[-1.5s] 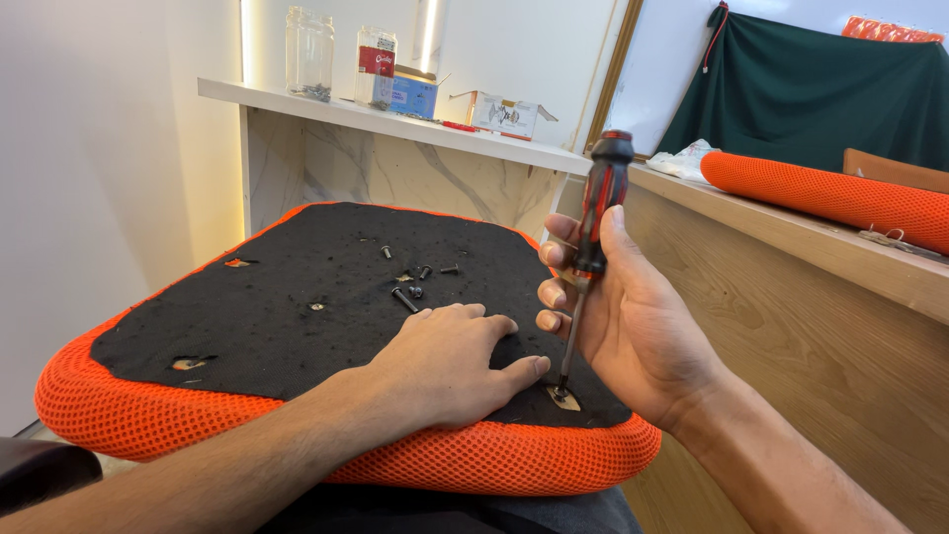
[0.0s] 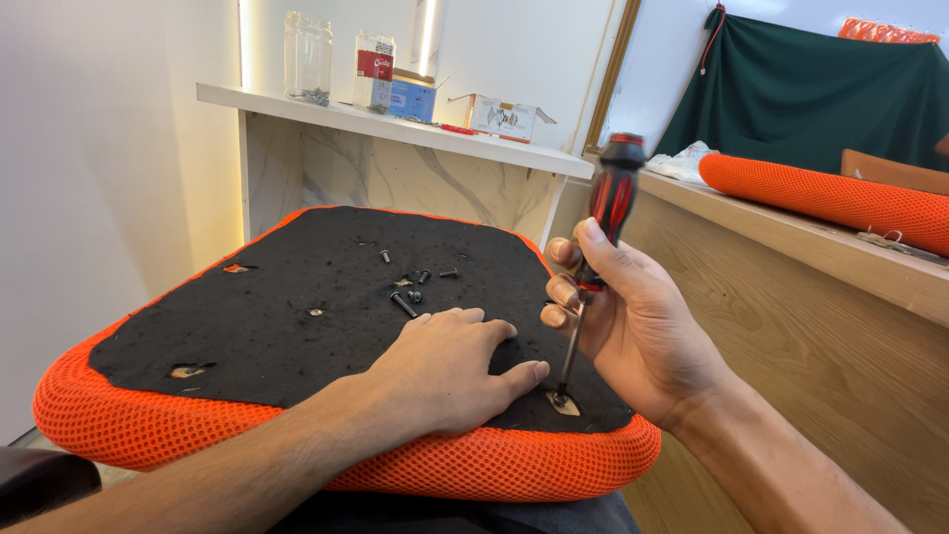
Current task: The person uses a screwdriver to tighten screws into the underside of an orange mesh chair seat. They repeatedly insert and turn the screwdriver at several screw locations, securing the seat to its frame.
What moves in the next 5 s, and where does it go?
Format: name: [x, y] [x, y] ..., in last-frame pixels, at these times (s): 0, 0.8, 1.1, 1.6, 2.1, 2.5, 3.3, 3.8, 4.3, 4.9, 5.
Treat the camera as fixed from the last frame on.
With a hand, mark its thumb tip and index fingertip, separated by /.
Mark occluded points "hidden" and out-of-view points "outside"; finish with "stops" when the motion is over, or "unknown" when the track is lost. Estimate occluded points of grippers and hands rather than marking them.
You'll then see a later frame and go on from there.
red and black screwdriver: [596, 255] [591, 256] [577, 258] [582, 258] [575, 256] [590, 260] [588, 259] [584, 256] [578, 259] [590, 265] [607, 267]
left hand: [541, 375]/[504, 340] [540, 372]/[503, 340] [539, 375]/[502, 341] [539, 374]/[502, 341] [540, 372]/[503, 340] [538, 374]/[499, 340] [558, 403]/[545, 392] stops
right hand: [594, 215]/[571, 238] [607, 213]/[576, 236] [604, 218]/[548, 232] [620, 212]/[554, 225] [609, 215]/[549, 228] [631, 211]/[563, 233] [611, 215]/[576, 235] [603, 220]/[563, 238] [606, 218]/[548, 227] [603, 234]/[574, 235] [615, 220]/[578, 243]

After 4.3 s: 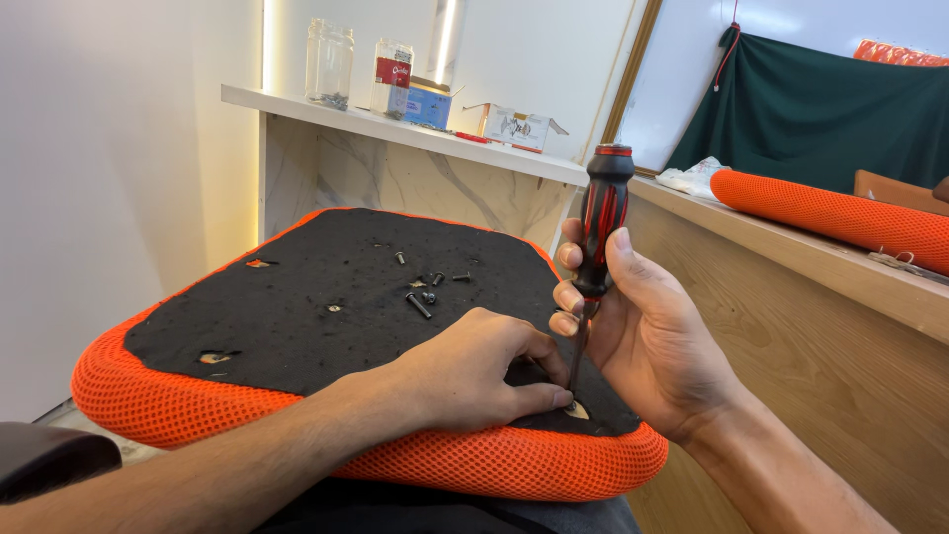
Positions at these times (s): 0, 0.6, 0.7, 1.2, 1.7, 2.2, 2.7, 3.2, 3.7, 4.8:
red and black screwdriver: [595, 267] [605, 274] [622, 277] [621, 279] [620, 284] [609, 279] [607, 275] [620, 281] [626, 284] [599, 275]
left hand: [561, 404]/[553, 397] [562, 405]/[558, 391] [563, 405]/[558, 393] [564, 408]/[561, 398] [560, 408]/[560, 400] [559, 410]/[556, 400] [561, 403]/[556, 393] [558, 403]/[557, 394] [558, 403]/[556, 394] [557, 396]/[543, 376]
right hand: [624, 228]/[566, 235] [619, 243]/[590, 244] [631, 231]/[594, 252] [627, 241]/[592, 257] [625, 244]/[598, 258] [632, 245]/[596, 251] [636, 247]/[590, 242] [662, 233]/[592, 232] [677, 231]/[596, 233] [614, 249]/[579, 258]

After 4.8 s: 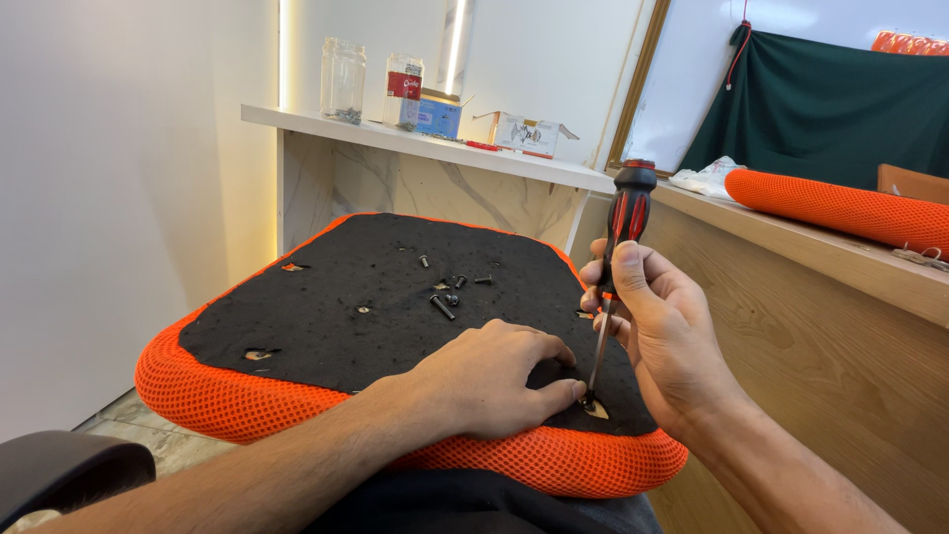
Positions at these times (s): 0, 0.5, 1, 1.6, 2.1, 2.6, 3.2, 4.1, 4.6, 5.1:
red and black screwdriver: [615, 273] [624, 274] [632, 280] [621, 274] [614, 273] [608, 273] [609, 273] [647, 276] [623, 322] [604, 323]
left hand: [577, 392]/[562, 374] [575, 395]/[562, 378] [575, 394]/[563, 375] [574, 393]/[562, 375] [575, 392]/[560, 375] [578, 392]/[562, 375] [578, 392]/[558, 376] [577, 393]/[565, 371] [510, 305]/[497, 239] [371, 297]/[344, 250]
right hand: [629, 247]/[595, 258] [650, 239]/[606, 234] [665, 239]/[611, 237] [641, 246]/[599, 255] [630, 239]/[578, 245] [626, 252]/[581, 258] [631, 247]/[573, 257] [660, 248]/[625, 244] [654, 285]/[619, 292] [594, 291]/[581, 309]

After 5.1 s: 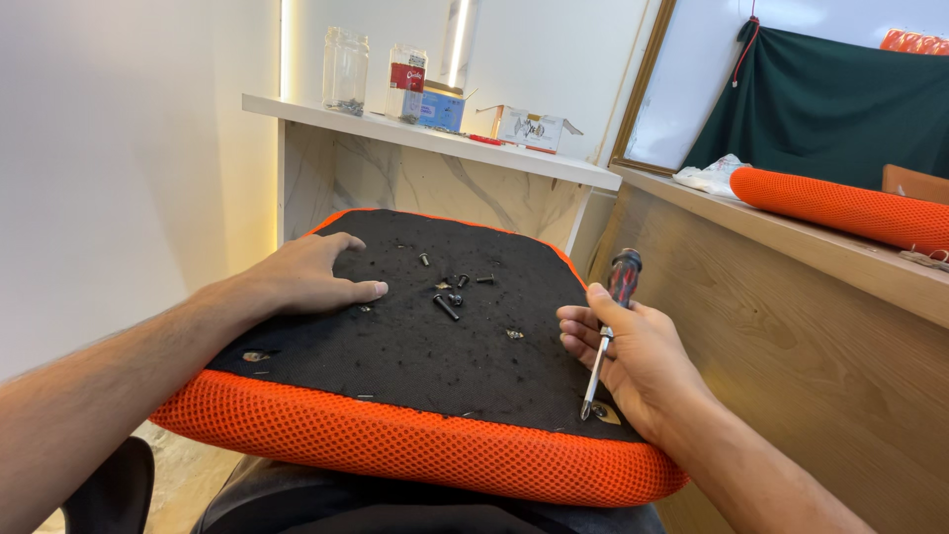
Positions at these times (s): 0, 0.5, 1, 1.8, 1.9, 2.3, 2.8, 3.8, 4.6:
red and black screwdriver: [611, 319] [606, 321] [634, 335] [688, 308] [664, 303] [634, 274] [625, 276] [610, 253] [595, 252]
orange mesh chair seat with black underside: [412, 323] [413, 327] [424, 328] [439, 335] [437, 338] stops
left hand: [375, 291]/[348, 245] [328, 272]/[274, 270] [339, 275]/[292, 268] [412, 308]/[395, 253] [446, 328]/[449, 280] [543, 382]/[543, 358] [534, 375]/[528, 352] [533, 371]/[531, 347] [527, 368]/[522, 344]
right hand: [601, 287]/[588, 305] [581, 290]/[584, 319] [611, 310]/[602, 335] [718, 275]/[674, 287] [688, 270]/[649, 275] [649, 252]/[635, 252] [639, 255]/[633, 247] [615, 236]/[602, 227] [614, 234]/[578, 230]

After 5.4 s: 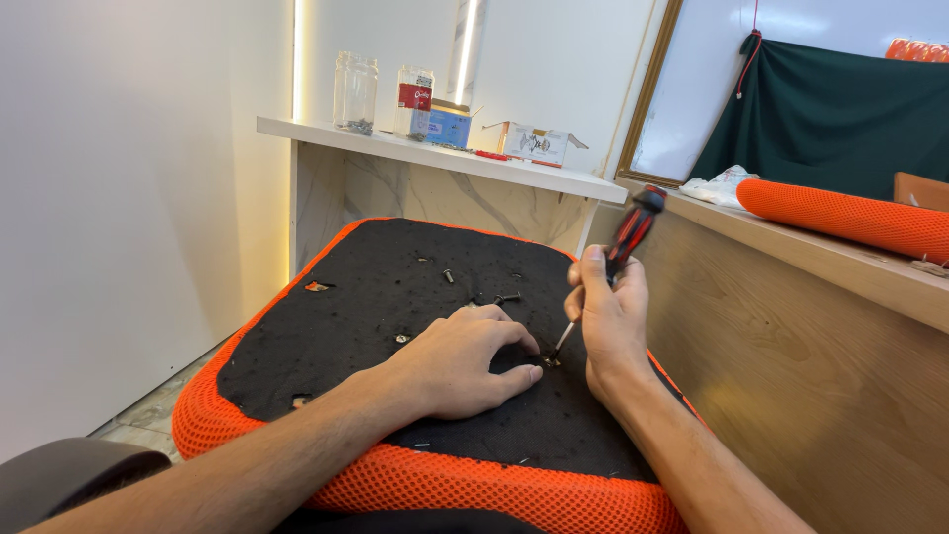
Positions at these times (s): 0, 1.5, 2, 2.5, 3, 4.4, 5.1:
red and black screwdriver: [607, 271] [592, 262] [593, 261] [591, 260] [601, 263] [594, 261] [614, 271]
right hand: [599, 242]/[590, 254] [624, 229]/[578, 223] [620, 238]/[576, 236] [615, 231]/[582, 231] [620, 234]/[588, 240] [623, 234]/[581, 237] [612, 242]/[601, 251]

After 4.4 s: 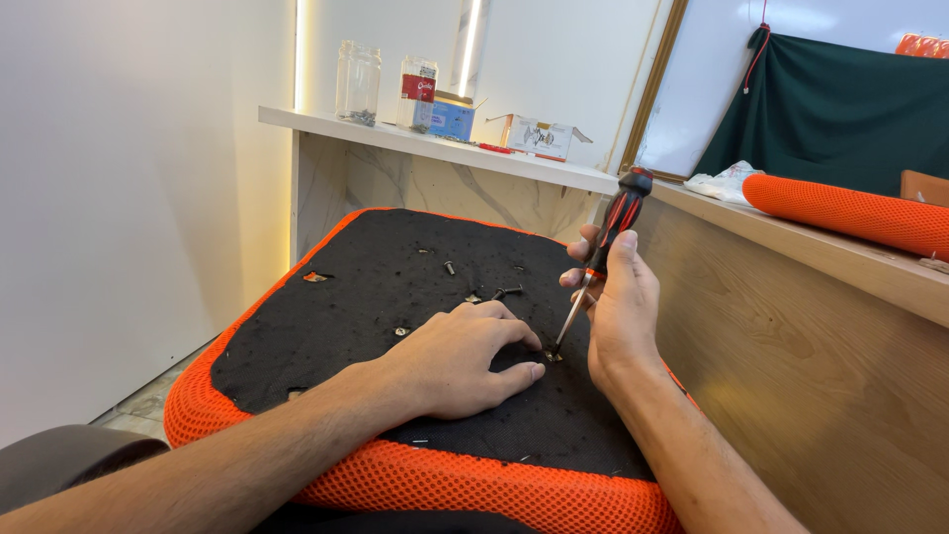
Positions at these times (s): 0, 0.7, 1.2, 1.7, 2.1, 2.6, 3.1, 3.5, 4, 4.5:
red and black screwdriver: [599, 257] [618, 266] [607, 261] [605, 259] [604, 257] [591, 254] [596, 256] [601, 255] [587, 251] [604, 260]
right hand: [629, 229]/[585, 232] [617, 236]/[606, 247] [616, 236]/[588, 240] [624, 234]/[585, 235] [586, 235]/[583, 235] [578, 233]/[579, 239] [594, 232]/[588, 242] [592, 232]/[578, 240] [592, 234]/[583, 237] [611, 237]/[593, 241]

